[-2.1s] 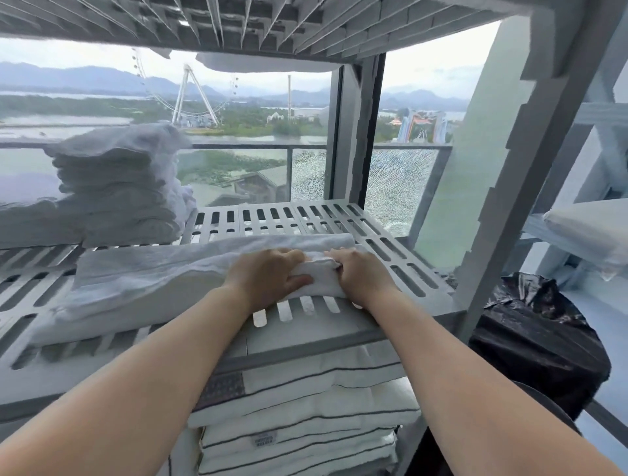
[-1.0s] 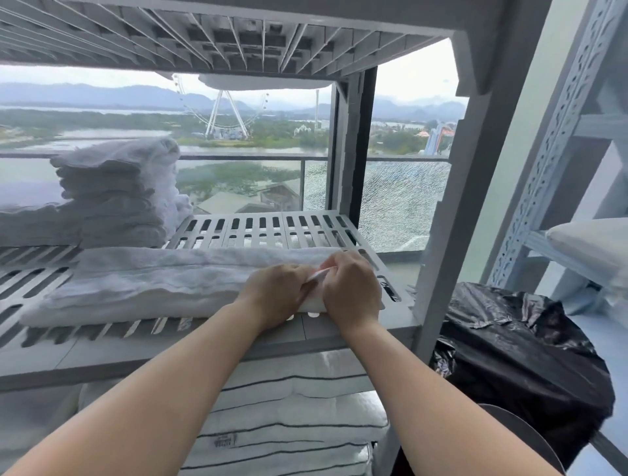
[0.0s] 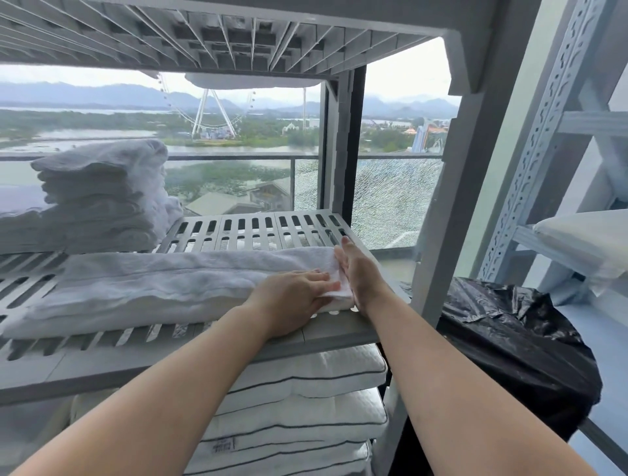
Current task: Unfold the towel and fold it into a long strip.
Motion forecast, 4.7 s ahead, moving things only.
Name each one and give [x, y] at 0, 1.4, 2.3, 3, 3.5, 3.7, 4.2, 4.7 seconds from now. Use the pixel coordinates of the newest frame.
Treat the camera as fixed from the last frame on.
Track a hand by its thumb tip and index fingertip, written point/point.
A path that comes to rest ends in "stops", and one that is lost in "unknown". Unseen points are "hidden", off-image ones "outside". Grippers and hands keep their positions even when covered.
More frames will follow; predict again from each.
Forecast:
white towel: [186, 289] [201, 290] [188, 289] [184, 289] [178, 288] [191, 287] [200, 286] [200, 283]
left hand: [332, 293]/[344, 278] [170, 316]/[170, 311] [46, 318]/[66, 316] [54, 305]/[42, 288] [66, 301]/[22, 317] [73, 304]/[35, 311] [64, 276]/[60, 283] [70, 241]/[68, 247]
right hand: [339, 239]/[334, 245] [259, 283]/[245, 277] [157, 293]/[165, 271] [121, 290]/[155, 259] [124, 285]/[155, 249] [164, 277]/[189, 253] [178, 278]/[206, 271] [181, 287]/[192, 265]

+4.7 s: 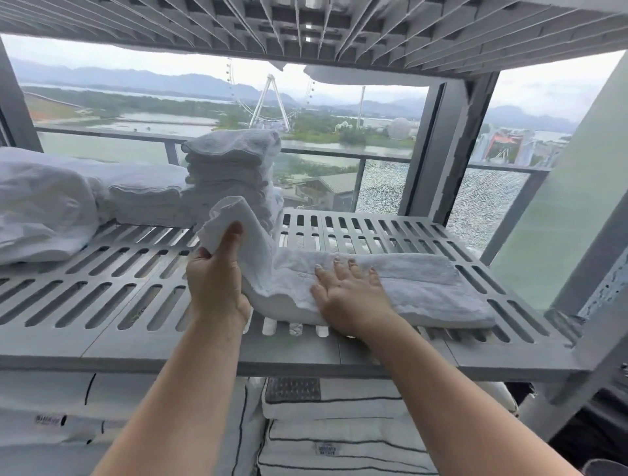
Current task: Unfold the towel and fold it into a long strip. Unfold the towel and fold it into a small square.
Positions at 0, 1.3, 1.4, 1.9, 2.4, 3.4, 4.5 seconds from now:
white towel: [339, 283] [384, 276] [383, 276] [386, 281] [359, 282] [209, 276] [126, 219]
left hand: [239, 226]/[234, 231] [414, 294]/[443, 269] [417, 300]/[447, 274] [406, 286]/[388, 254] [342, 260]/[335, 253] [182, 276]/[149, 258] [43, 226]/[74, 204]
right hand: [314, 283]/[317, 261] [452, 266]/[454, 274] [457, 263]/[455, 269] [469, 272]/[460, 267] [443, 271]/[440, 262] [222, 288]/[258, 274] [130, 212]/[149, 185]

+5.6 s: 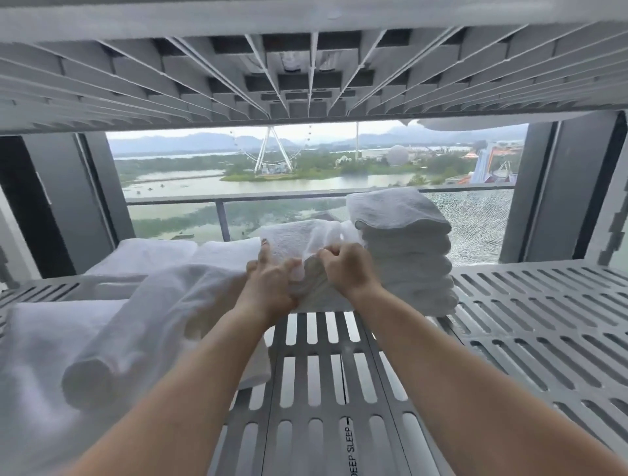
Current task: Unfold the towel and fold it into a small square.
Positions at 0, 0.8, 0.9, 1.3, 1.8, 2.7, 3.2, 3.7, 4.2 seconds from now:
white towel: [162, 319] [162, 319] [162, 319] [160, 313] [199, 335] [357, 359] [498, 405] [503, 411] [527, 398]
left hand: [289, 297]/[300, 261] [287, 273]/[292, 243] [285, 275]/[293, 243] [246, 287]/[235, 270] [191, 314]/[187, 282] [398, 276]/[378, 280] [506, 340]/[482, 350] [516, 328]/[496, 301] [546, 297]/[568, 306]
right hand: [322, 253]/[318, 258] [335, 255]/[333, 246] [331, 256]/[331, 245] [289, 272]/[282, 270] [241, 329]/[250, 312] [434, 280]/[438, 288] [619, 329]/[610, 306] outside/[603, 329] outside

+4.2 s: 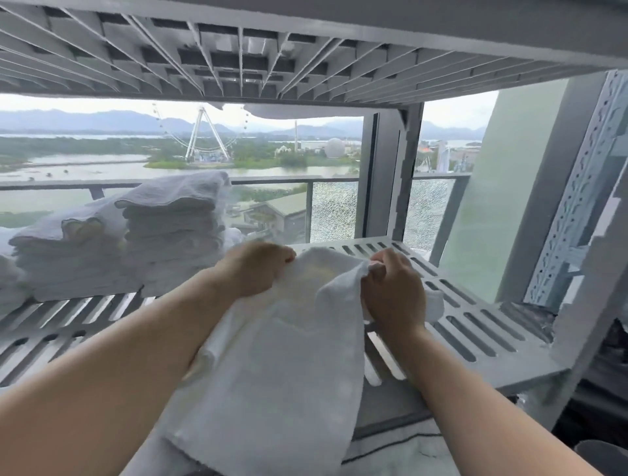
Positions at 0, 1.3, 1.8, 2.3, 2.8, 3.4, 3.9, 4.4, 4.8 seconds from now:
white towel: [280, 353] [302, 347] [316, 348] [302, 348] [319, 347] [312, 367] [319, 369] [318, 360] [311, 361]
left hand: [272, 264]/[286, 271] [307, 315]/[300, 299] [296, 328]/[301, 320] [303, 331]/[278, 309] [311, 348]/[280, 313] [269, 380]/[222, 351] [368, 349]/[347, 329] [286, 309]/[293, 308] [307, 316]/[313, 312]
right hand: [378, 265]/[373, 268] [374, 265]/[361, 257] [405, 277]/[399, 278] [342, 295]/[338, 289] [368, 310]/[358, 292] [388, 344]/[384, 313] [429, 325]/[401, 308] [418, 277]/[404, 282] [419, 286]/[397, 287]

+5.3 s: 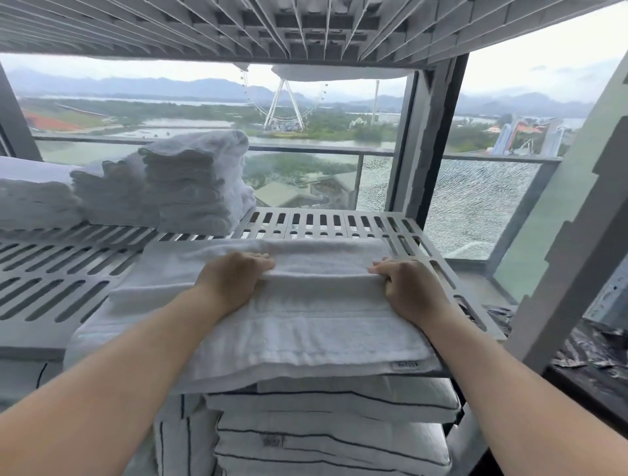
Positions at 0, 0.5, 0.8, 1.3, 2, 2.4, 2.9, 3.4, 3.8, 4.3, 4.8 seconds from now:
white towel: [270, 306] [267, 306] [276, 306] [257, 306] [247, 307] [257, 303] [250, 305] [253, 307] [256, 303] [269, 308] [265, 316]
left hand: [251, 264]/[274, 258] [208, 278]/[212, 279] [170, 279]/[178, 279] [141, 287]/[157, 283] [113, 270]/[147, 276] [146, 250]/[136, 247] [132, 245]/[139, 239] [211, 263]/[211, 261] [244, 269]/[245, 255] [253, 297]/[247, 267] [293, 397]/[278, 318]
right hand: [394, 274]/[371, 264] [340, 274]/[348, 287] [252, 280]/[250, 275] [228, 291]/[244, 293] [176, 279]/[189, 286] [166, 280]/[183, 257] [168, 279]/[186, 256] [255, 260]/[254, 253] [312, 275]/[327, 256] [339, 278]/[350, 258] [311, 353]/[322, 324]

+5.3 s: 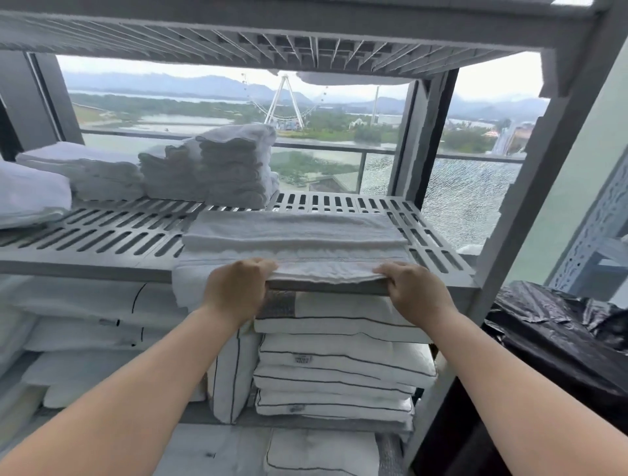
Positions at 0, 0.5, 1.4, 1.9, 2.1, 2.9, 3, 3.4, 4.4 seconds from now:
white towel: [294, 250] [312, 232] [296, 231] [294, 229] [294, 231] [283, 230] [284, 231] [294, 228] [280, 221]
left hand: [256, 274]/[274, 270] [246, 220]/[239, 221] [239, 208]/[242, 211] [258, 201]/[247, 206] [259, 209]/[247, 213] [329, 219]/[316, 216] [334, 227]/[323, 214] [333, 227]/[324, 212] [299, 218]/[292, 212]
right hand: [392, 278]/[377, 271] [400, 224]/[399, 235] [339, 210]/[337, 204] [303, 211]/[308, 213] [304, 213]/[312, 215] [348, 215]/[355, 212] [357, 215]/[362, 211] [365, 215]/[381, 221] [334, 167]/[331, 171]

